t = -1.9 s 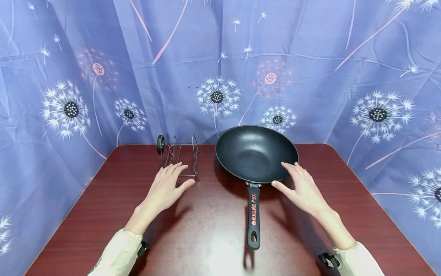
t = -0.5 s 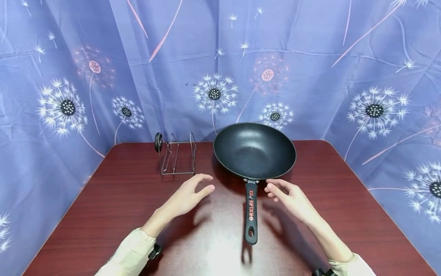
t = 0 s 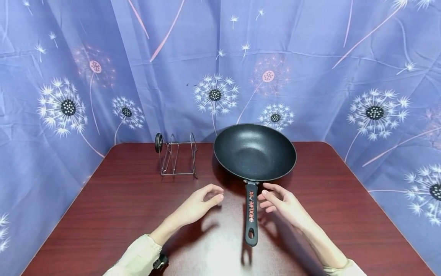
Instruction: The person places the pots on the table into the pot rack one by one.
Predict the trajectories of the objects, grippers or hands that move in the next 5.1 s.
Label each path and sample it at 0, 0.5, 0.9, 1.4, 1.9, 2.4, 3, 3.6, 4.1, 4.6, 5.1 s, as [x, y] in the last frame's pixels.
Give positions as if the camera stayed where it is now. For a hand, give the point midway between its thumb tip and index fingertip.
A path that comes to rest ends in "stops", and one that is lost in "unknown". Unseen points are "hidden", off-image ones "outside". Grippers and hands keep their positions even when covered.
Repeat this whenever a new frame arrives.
black wok with long handle: [255, 154] [255, 154] [255, 154] [255, 155] [255, 154] [255, 155] [254, 154] [255, 154] [252, 143] [245, 137] [234, 130]
left hand: [225, 195] [232, 203] [242, 209] [246, 210] [253, 208] [257, 208] [256, 206] [257, 203] [253, 203] [242, 207] [236, 208]
right hand: [265, 189] [262, 188] [257, 190] [254, 189] [250, 189] [250, 188] [249, 189] [248, 187] [246, 184] [236, 183] [227, 183]

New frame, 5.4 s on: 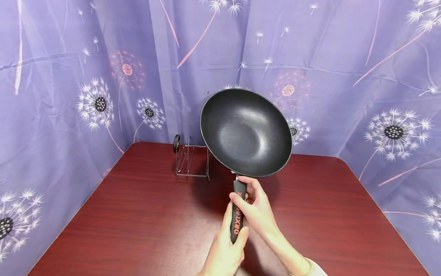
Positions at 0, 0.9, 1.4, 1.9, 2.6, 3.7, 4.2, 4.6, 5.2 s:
black wok with long handle: [246, 134] [219, 121] [207, 119] [197, 116] [188, 112] [178, 105] [176, 103] [181, 107] [186, 109]
left hand: [245, 210] [226, 207] [219, 204] [209, 201] [201, 199] [190, 196] [187, 196] [188, 196] [191, 197]
right hand: [236, 186] [216, 182] [208, 181] [200, 178] [192, 175] [184, 171] [183, 171] [186, 171] [189, 172]

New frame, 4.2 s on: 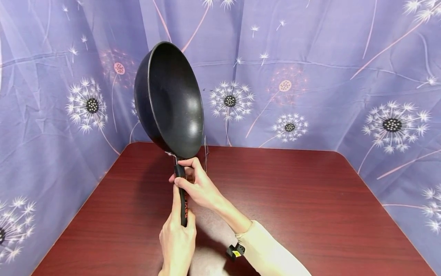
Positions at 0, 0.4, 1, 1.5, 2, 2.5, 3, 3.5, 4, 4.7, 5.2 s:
black wok with long handle: [170, 103] [175, 106] [180, 109] [186, 111] [193, 115] [197, 118] [203, 125] [204, 130] [206, 132] [208, 132] [210, 133]
left hand: [185, 198] [186, 198] [189, 199] [192, 199] [197, 197] [201, 200] [205, 201] [205, 203] [207, 203] [213, 207] [219, 208]
right hand: [179, 172] [182, 173] [186, 173] [188, 173] [195, 174] [198, 175] [202, 179] [202, 181] [203, 181] [209, 181] [211, 183]

